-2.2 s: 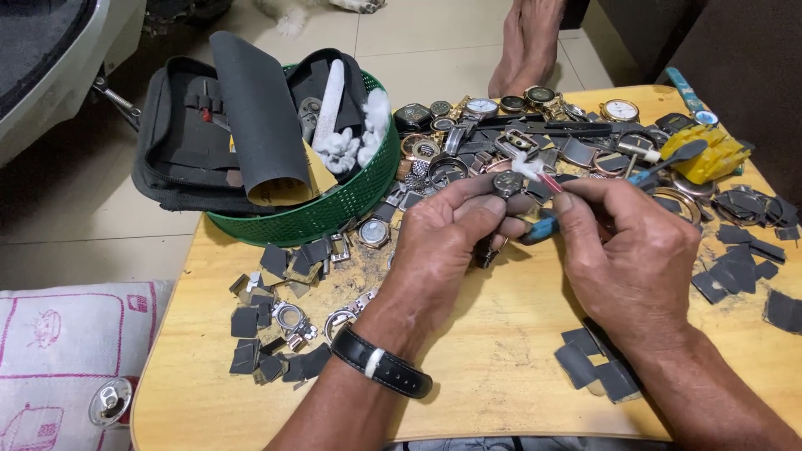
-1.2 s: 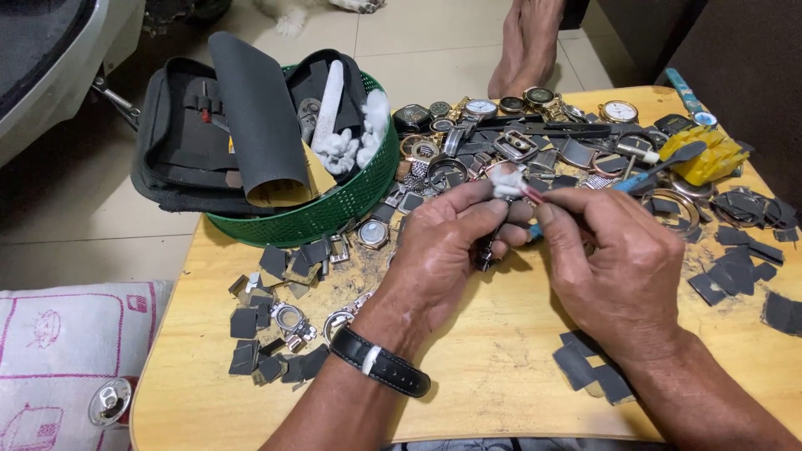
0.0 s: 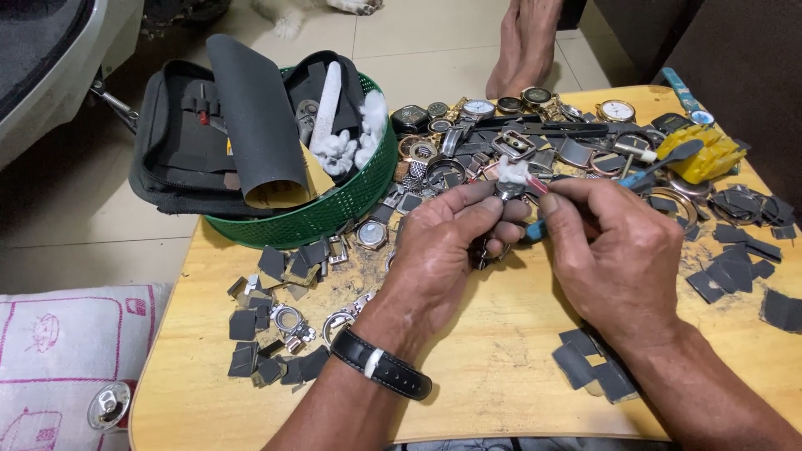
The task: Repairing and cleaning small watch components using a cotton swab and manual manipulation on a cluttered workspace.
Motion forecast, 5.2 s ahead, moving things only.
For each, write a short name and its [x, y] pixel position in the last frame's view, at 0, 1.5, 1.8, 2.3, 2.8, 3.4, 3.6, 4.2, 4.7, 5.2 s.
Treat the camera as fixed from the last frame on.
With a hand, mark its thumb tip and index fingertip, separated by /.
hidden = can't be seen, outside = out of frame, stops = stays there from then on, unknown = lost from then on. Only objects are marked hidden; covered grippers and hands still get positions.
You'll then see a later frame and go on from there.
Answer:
small metal wristwatch: [501, 200] [514, 199] [525, 200] [523, 194] [505, 204] [508, 216] [512, 200] [492, 212] stops
red tweezers: [546, 193] [555, 195] [554, 195] [536, 210] [548, 206] [541, 210] [563, 200] [549, 201] [537, 205] [537, 206]
white cotton wad: [514, 172] [520, 174] [520, 173] [501, 181] [495, 189] [504, 194] [525, 183] [511, 183] [500, 190] [501, 192]
left hand: [495, 203]/[501, 183] [506, 208]/[512, 187] [517, 220]/[516, 193] [507, 196]/[518, 205] [489, 192]/[509, 200] [497, 201]/[524, 217] [503, 216]/[507, 187] [491, 199]/[506, 180] [500, 209]/[509, 191] [503, 215]/[513, 192]
right hand: [552, 201]/[553, 190] [559, 202]/[561, 189] [557, 204]/[561, 192] [539, 220]/[537, 209] [554, 224]/[553, 204] [553, 223]/[549, 210] [573, 207]/[572, 198] [559, 211]/[560, 199] [550, 217]/[547, 204] [549, 219]/[547, 208]

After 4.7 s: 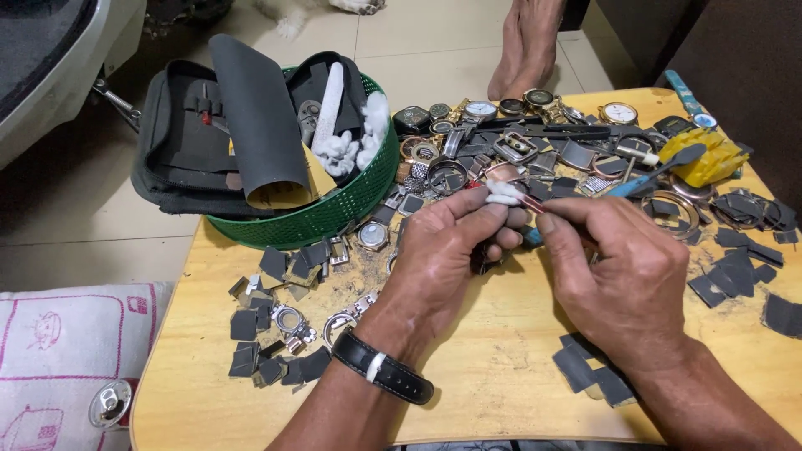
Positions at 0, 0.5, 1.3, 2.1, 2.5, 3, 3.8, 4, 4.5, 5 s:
small metal wristwatch: [494, 215] [496, 217] [486, 218] [519, 206] [522, 206] [518, 222] [499, 226] [497, 228] [496, 223] [509, 228]
red tweezers: [539, 208] [539, 209] [547, 206] [559, 202] [566, 198] [558, 206] [556, 214] [556, 214] [560, 214] [550, 218]
white cotton wad: [503, 193] [503, 195] [507, 186] [520, 182] [530, 175] [520, 189] [512, 195] stops
blue toothbrush: [627, 187] [627, 187] [627, 187] [627, 187] [627, 187] [652, 199] stops
left hand: [502, 212]/[511, 194] [506, 218]/[515, 195] [485, 202]/[498, 186] [513, 219]/[521, 183] [520, 222]/[522, 193] [516, 213]/[525, 192] [492, 196]/[513, 196] [495, 195]/[516, 202] [482, 190]/[508, 168] [514, 202]/[528, 201]
right hand: [551, 221]/[549, 207] [550, 222]/[549, 211] [556, 219]/[554, 207] [564, 212]/[567, 199] [577, 210]/[578, 198] [571, 218]/[571, 204] [565, 231]/[563, 211] [563, 232]/[556, 210] [575, 224]/[574, 215] [565, 229]/[562, 217]

